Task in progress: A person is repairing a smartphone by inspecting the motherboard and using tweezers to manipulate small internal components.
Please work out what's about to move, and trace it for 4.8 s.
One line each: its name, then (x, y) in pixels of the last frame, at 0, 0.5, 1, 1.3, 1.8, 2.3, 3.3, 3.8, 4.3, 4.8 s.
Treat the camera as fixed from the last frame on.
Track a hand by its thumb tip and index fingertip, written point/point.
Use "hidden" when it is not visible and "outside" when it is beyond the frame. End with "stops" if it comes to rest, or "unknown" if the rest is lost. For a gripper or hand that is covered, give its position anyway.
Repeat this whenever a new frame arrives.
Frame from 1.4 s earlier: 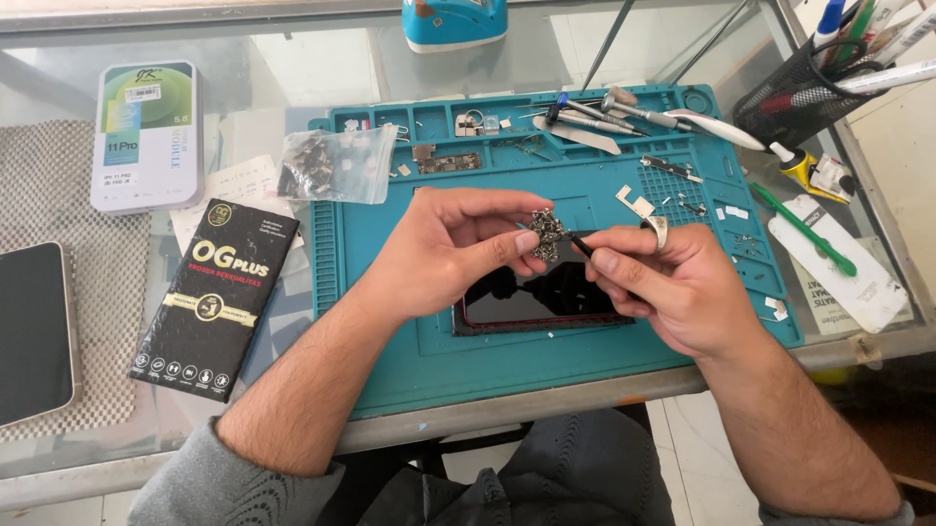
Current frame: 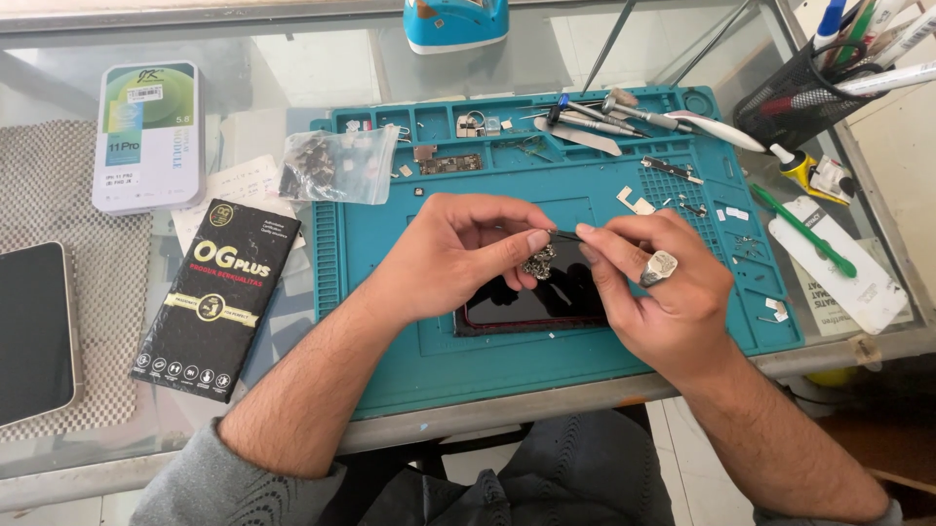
small phone motherboard: (538, 259) (538, 261) (530, 254) (527, 247) (520, 240) (516, 234) (516, 235) (491, 202) (491, 192) (465, 182)
black tweezers: (582, 241) (591, 243) (636, 248) (707, 274) (701, 297) (714, 286) (700, 285) (668, 215) (586, 167) (559, 162)
left hand: (538, 241)/(550, 230) (538, 241)/(552, 230) (533, 234)/(544, 233) (528, 227)/(539, 222) (519, 222)/(526, 217) (518, 215)/(524, 214) (518, 214)/(525, 217) (491, 176)/(498, 184) (484, 171)/(498, 170) (467, 192)/(477, 167)
right hand: (590, 236)/(581, 233) (599, 250)/(589, 236) (637, 253)/(629, 235) (710, 275)/(698, 261) (706, 296)/(698, 289) (703, 288)/(687, 273) (699, 295)/(671, 271) (636, 226)/(628, 198) (554, 182)/(548, 153) (576, 179)/(557, 169)

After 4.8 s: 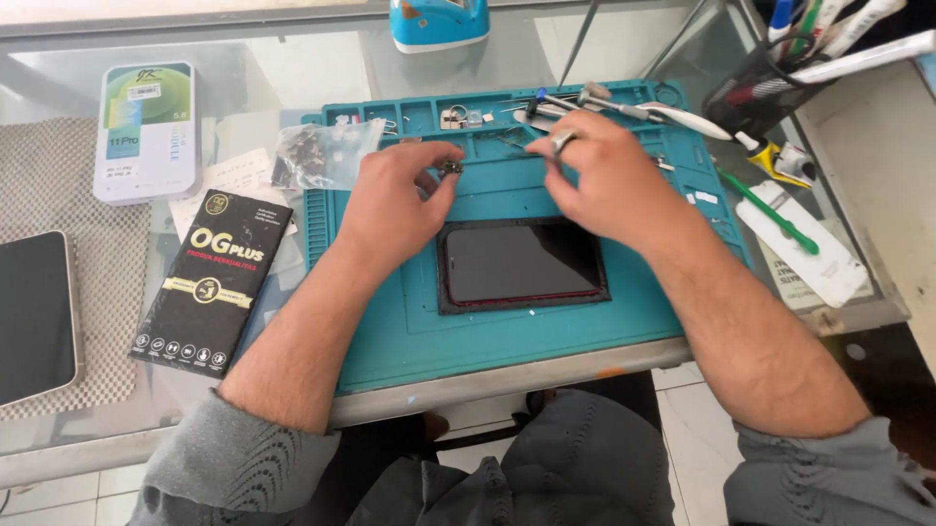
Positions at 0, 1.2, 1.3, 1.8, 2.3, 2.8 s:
black tweezers: (535, 148) (548, 173) stops
black screen of red smartphone: (522, 263) (531, 261) (533, 259) (534, 233) (527, 215) (530, 211)
small notched metal shield plate: (610, 187) (610, 187) (603, 187) (647, 184) (590, 177) (591, 185)
left hand: (450, 177)/(459, 153) (510, 305)/(501, 227) (513, 305)/(503, 227) (517, 252)/(502, 220) (514, 218)/(505, 222) (516, 210)/(499, 240)
right hand: (552, 164)/(534, 155) (615, 202)/(613, 192) (618, 197)/(620, 193) (667, 195)/(652, 183) (619, 180)/(607, 171) (575, 260)/(569, 244)

